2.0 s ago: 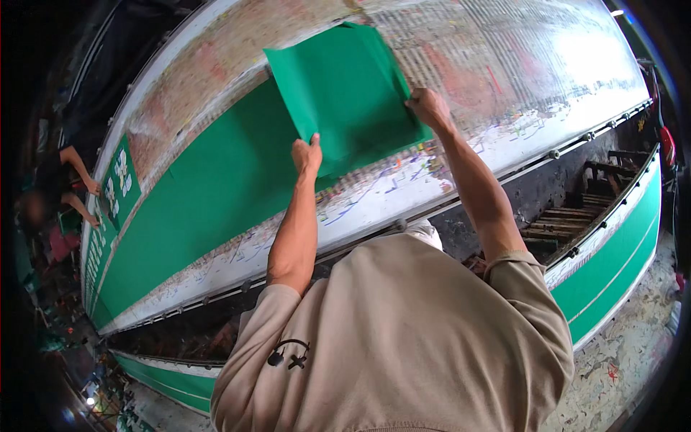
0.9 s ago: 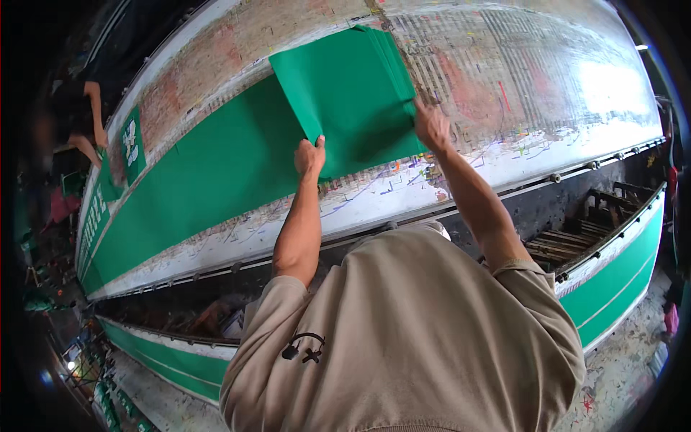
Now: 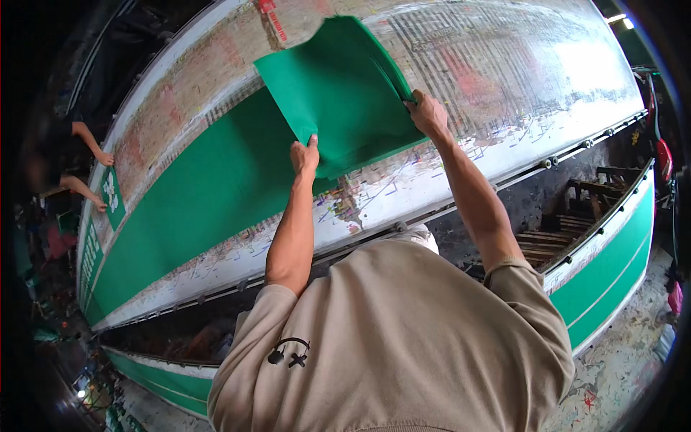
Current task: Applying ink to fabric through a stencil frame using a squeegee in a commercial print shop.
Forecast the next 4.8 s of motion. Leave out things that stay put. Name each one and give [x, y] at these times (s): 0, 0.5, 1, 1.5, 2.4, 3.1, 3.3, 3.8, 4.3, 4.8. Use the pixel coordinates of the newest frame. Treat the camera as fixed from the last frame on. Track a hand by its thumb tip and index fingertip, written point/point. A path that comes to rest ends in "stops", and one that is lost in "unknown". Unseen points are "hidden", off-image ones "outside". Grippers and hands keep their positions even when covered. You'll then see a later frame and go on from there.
stack of plain green fabric sheets: [337, 95] [338, 104] [345, 103] [360, 158] [421, 73] [430, 73] [419, 93] [477, 80] [487, 60] [489, 60]
left hand: [315, 137]/[307, 147] [315, 148]/[303, 162] [320, 143]/[311, 155] [336, 204]/[333, 206] [396, 113]/[385, 127] [409, 114]/[400, 123] [399, 133]/[391, 139] [457, 115]/[447, 120] [471, 89]/[459, 102] [474, 90]/[466, 104]
right hand: [406, 106]/[413, 103] [411, 119]/[415, 114] [416, 121]/[412, 109] [425, 175]/[422, 173] [482, 101]/[487, 101] [491, 100]/[485, 86] [486, 128]/[481, 114] [532, 95]/[528, 92] [532, 87]/[535, 87] [533, 88]/[537, 88]

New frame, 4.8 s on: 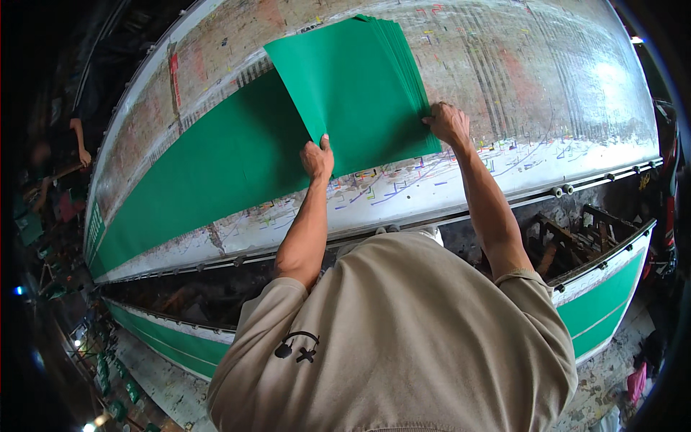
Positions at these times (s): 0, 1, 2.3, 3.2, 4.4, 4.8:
stack of plain green fabric sheets: [354, 92] [392, 116] [450, 71] [474, 108] [521, 65] [519, 76]
left hand: [326, 134]/[318, 149] [368, 157]/[363, 156] [421, 108]/[409, 118] [452, 145]/[444, 145] [497, 93]/[485, 102] [490, 104]/[478, 108]
right hand: [426, 119]/[436, 117] [462, 136]/[466, 121] [509, 114]/[515, 110] [535, 136]/[533, 131] [561, 98]/[565, 98] [562, 128]/[562, 111]

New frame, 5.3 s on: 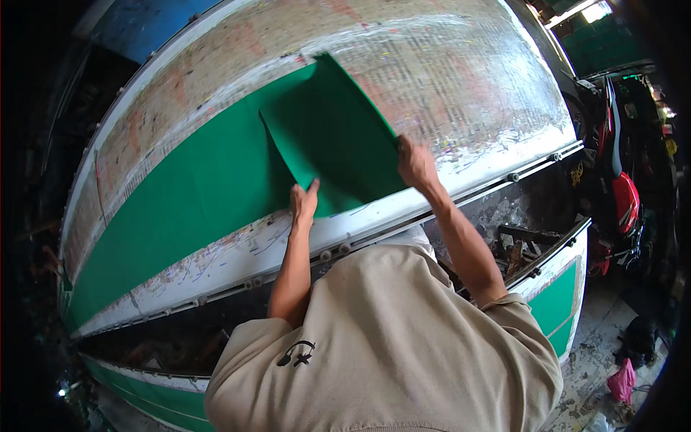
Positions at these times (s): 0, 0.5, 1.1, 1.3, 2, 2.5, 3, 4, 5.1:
stack of plain green fabric sheets: [333, 136] [371, 95] [365, 97] [374, 96] [405, 105] [432, 81] [431, 82] [469, 84] [484, 72]
left hand: [316, 179]/[312, 181] [349, 130]/[337, 141] [348, 135]/[339, 145] [354, 131]/[346, 140] [400, 145]/[390, 146] [425, 108]/[412, 118] [426, 110]/[415, 119] [469, 119]/[461, 119] [489, 91]/[479, 96]
right hand: [401, 147]/[400, 145] [440, 115]/[446, 115] [437, 116]/[444, 115] [442, 117]/[443, 108] [482, 116]/[479, 117] [495, 102]/[499, 103] [497, 104]/[502, 104] [532, 99]/[531, 99] [534, 98]/[537, 96]

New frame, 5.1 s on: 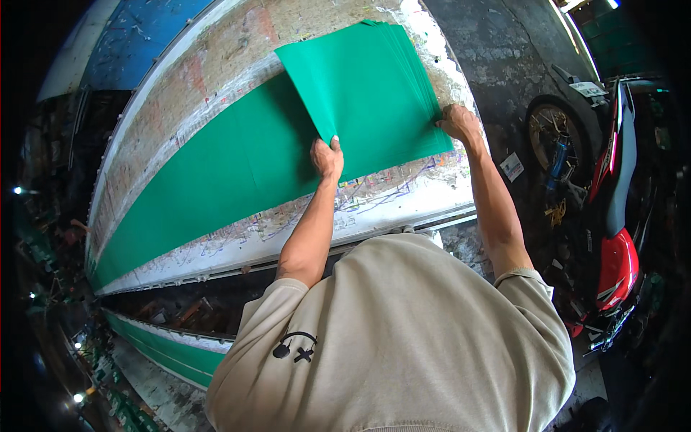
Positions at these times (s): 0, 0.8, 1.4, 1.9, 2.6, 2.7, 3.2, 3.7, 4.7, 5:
stack of plain green fabric sheets: [363, 95] [348, 164] outside outside outside outside hidden hidden hidden hidden
left hand: [334, 135]/[325, 142] [331, 203]/[323, 201] [283, 41]/[256, 48] [341, 181]/[314, 169] [273, 298]/[274, 295] [266, 326]/[268, 324] [285, 355]/[293, 363] [230, 352]/[232, 355] [209, 348]/[212, 349] [176, 349]/[176, 347]
right hand: [436, 124]/[444, 119] [397, 196]/[400, 186] [352, 6]/outside [386, 134]/[395, 107] [296, 149]/[301, 125] [271, 161]/[273, 138] [204, 197]/[200, 181] [172, 221]/[168, 209] [133, 289]/[134, 290] [136, 312]/[136, 313]

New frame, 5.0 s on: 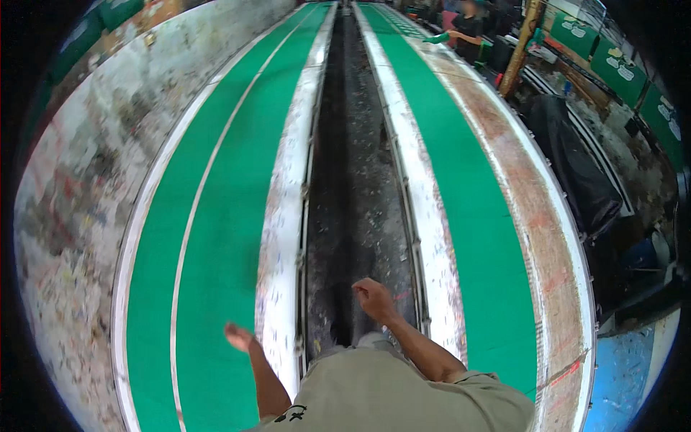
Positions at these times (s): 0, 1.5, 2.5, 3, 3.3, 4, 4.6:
left hand: [217, 335]/[219, 331] [343, 82]/[345, 82] outside outside stops
right hand: [356, 286]/[351, 283] [433, 133]/[437, 140] [391, 76]/[393, 77] [387, 48]/[390, 50] [395, 37]/[399, 39] [380, 43]/[383, 44] [372, 28]/[377, 27]

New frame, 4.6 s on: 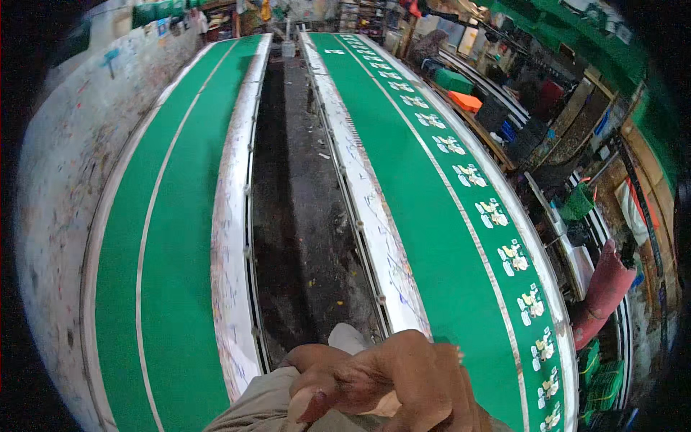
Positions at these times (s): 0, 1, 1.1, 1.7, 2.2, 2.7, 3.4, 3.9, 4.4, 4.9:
green fabric sheet with cartoon print: [335, 52] [335, 52] [335, 52] [335, 52] [335, 52] [335, 52] [334, 52] [331, 36] [322, 28] [319, 40]
left hand: [282, 377]/outside [272, 22]/[287, 17] [274, 18]/[288, 13] [282, 12]/[292, 9] [280, 11]/[285, 11] [293, 7]/[293, 10] [301, 6]/[298, 8] [321, 37]/[327, 35] [317, 31]/[322, 35] [324, 39]/[326, 40]
right hand: [437, 348]/[459, 351] [366, 156]/[372, 161] [373, 164]/[379, 168] [355, 112]/[357, 118] [331, 79]/[338, 80] [328, 68]/[336, 70] [324, 60]/[328, 62] [323, 50]/[327, 50] [328, 32]/[331, 32] [320, 47]/[325, 51]

